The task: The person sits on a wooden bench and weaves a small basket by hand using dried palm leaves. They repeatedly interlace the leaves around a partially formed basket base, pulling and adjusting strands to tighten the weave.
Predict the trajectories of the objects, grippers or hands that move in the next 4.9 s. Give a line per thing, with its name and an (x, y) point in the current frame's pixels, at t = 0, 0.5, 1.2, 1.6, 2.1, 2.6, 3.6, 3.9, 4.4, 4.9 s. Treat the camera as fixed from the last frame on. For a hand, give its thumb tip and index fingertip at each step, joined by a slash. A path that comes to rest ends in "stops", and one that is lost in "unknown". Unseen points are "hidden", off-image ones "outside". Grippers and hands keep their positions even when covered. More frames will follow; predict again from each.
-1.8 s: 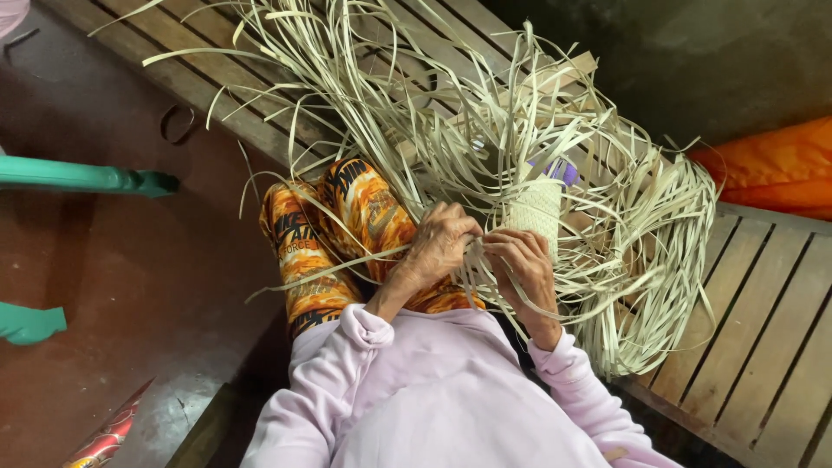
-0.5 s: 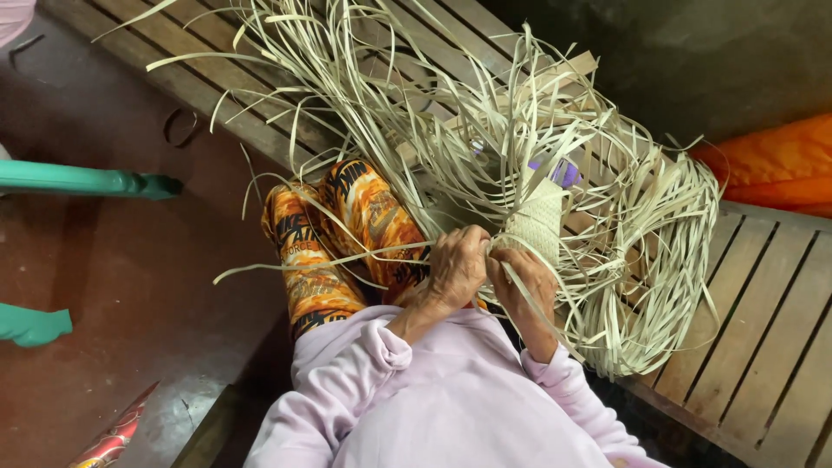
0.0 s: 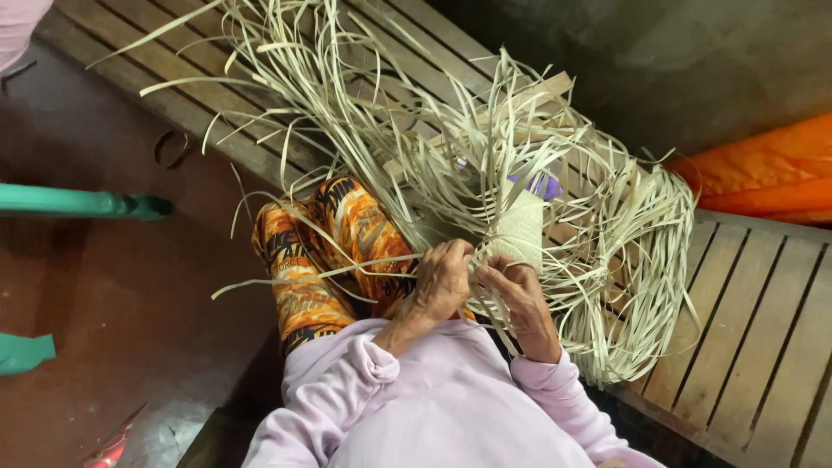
left hand: (467, 257)/(472, 254) (482, 250)/(474, 252) (480, 254)/(476, 254) (471, 244)/(481, 249) (475, 246)/(478, 249) (482, 254)/(480, 256) (481, 244)/(479, 245) (486, 245)/(482, 249) (490, 254)/(484, 251) (483, 248)/(484, 254)
right hand: (472, 268)/(490, 297) (489, 243)/(488, 247) (484, 243)/(481, 238) (483, 266)/(479, 264) (486, 269)/(491, 275) (496, 261)/(495, 264) (494, 269)/(489, 279) (481, 268)/(488, 277) (505, 250)/(506, 247) (487, 246)/(492, 233)

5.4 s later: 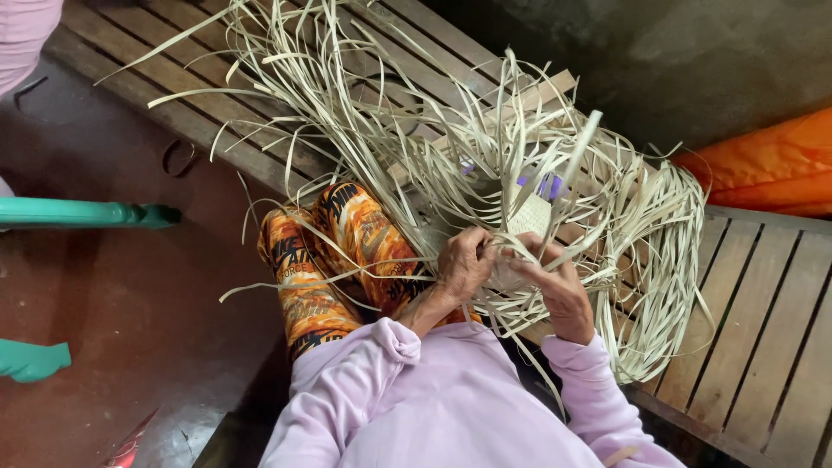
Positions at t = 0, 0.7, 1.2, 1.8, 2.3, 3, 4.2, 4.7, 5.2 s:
partly woven palm-leaf basket: (511, 234) (515, 231) (520, 229) (523, 234) (524, 230) (523, 229) (520, 231) (528, 231) (514, 242)
left hand: (494, 243)/(490, 246) (510, 245)/(503, 250) (506, 243)/(497, 250) (501, 246)/(488, 261) (498, 238)/(492, 248) (492, 238)/(490, 239) (504, 218)/(481, 236) (519, 256)/(516, 245) (476, 253)/(471, 257)
right hand: (501, 264)/(502, 257) (555, 262)/(548, 246) (532, 268)/(524, 271) (654, 165)/(637, 167) (500, 236)/(502, 236) (492, 244)/(504, 241) (721, 346)/(698, 340) (557, 295)/(554, 301) (534, 247)/(549, 192)

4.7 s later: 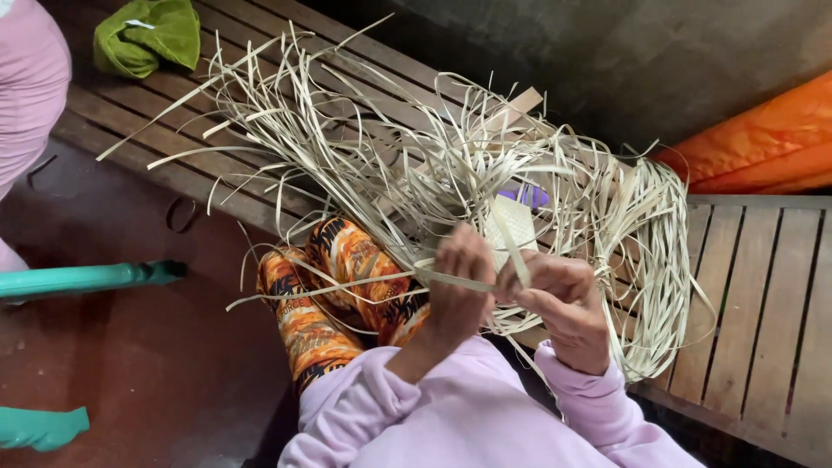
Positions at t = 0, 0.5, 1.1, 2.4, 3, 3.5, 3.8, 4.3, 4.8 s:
left hand: (494, 266)/(490, 256) (462, 269)/(458, 273) (457, 272)/(459, 270) (469, 272)/(469, 275) (467, 268)/(466, 268) (466, 264)/(469, 266) (468, 264)/(473, 266) stops
right hand: (522, 296)/(520, 302) (498, 255)/(504, 204) (471, 274)/(471, 275) (469, 270)/(470, 279) (473, 259)/(470, 247) (484, 273)/(482, 270) (482, 269)/(479, 266) (493, 289)/(494, 292) (475, 281)/(479, 286)

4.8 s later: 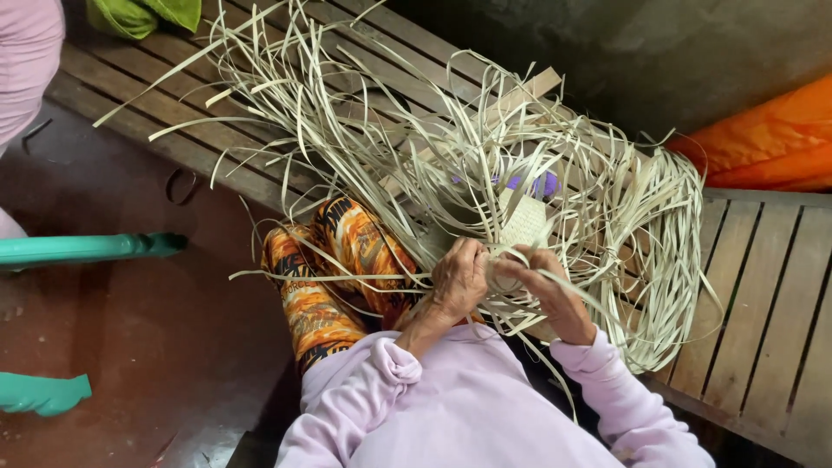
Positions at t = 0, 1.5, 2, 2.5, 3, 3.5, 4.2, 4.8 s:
right hand: (485, 268)/(489, 274) (498, 264)/(512, 281) (493, 243)/(503, 254) (494, 242)/(502, 238) (504, 261)/(509, 258) (559, 287)/(570, 305) (485, 267)/(486, 267) (563, 222)/(569, 204)

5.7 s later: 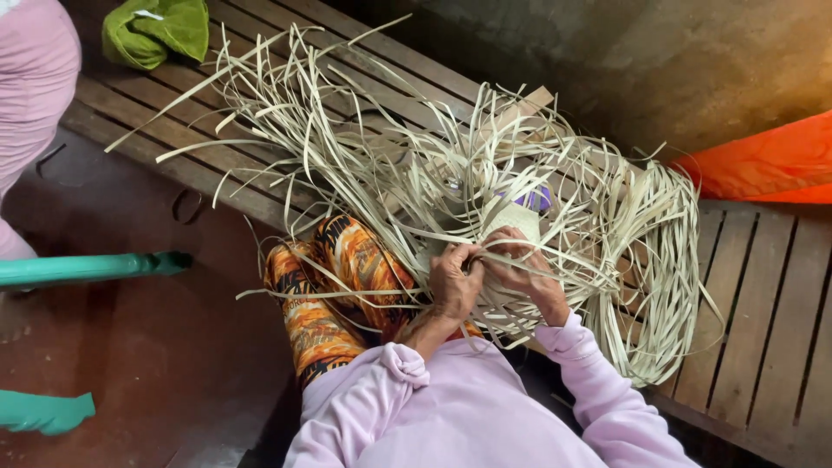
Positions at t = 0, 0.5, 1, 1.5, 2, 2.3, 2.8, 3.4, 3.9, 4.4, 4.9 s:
partly woven palm-leaf basket: (501, 244) (500, 245) (501, 246) (498, 249) (492, 255) (495, 260) (502, 264) stops
left hand: (480, 259)/(484, 252) (475, 260)/(471, 261) (479, 262)/(477, 249) (477, 261)/(458, 233) (478, 254)/(476, 266) (479, 260)/(477, 275) (484, 248)/(477, 263) (484, 277)/(480, 270) (468, 279)/(466, 279) (471, 290)/(471, 292) (467, 292)/(474, 288)
right hand: (475, 262)/(477, 250) (483, 256)/(477, 248) (482, 263)/(476, 252) (496, 269)/(490, 265) (489, 284)/(476, 273) (479, 299)/(485, 291) (767, 335)/(747, 345) (534, 424)/(495, 400) (502, 287)/(501, 275) (486, 289)/(481, 281) (483, 300)/(478, 297)

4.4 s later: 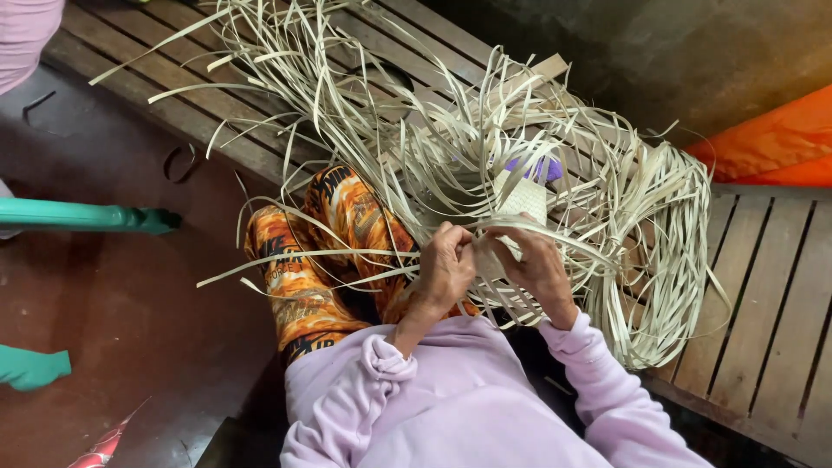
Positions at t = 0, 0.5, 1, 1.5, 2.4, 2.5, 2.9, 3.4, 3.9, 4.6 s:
left hand: (473, 246)/(473, 248) (469, 248)/(476, 243) (473, 234)/(472, 239) (478, 239)/(482, 244) (480, 243)/(481, 243) (479, 241)/(482, 241) (482, 235)/(482, 238) (491, 240)/(492, 245) (486, 242)/(486, 243) (491, 230)/(493, 232)
right hand: (490, 243)/(485, 233) (486, 248)/(482, 244) (485, 254)/(479, 254) (499, 254)/(497, 261) (490, 236)/(490, 218) (489, 236)/(486, 225) (507, 263)/(511, 269) (500, 250)/(501, 258) (502, 229)/(499, 222) (513, 248)/(512, 250)

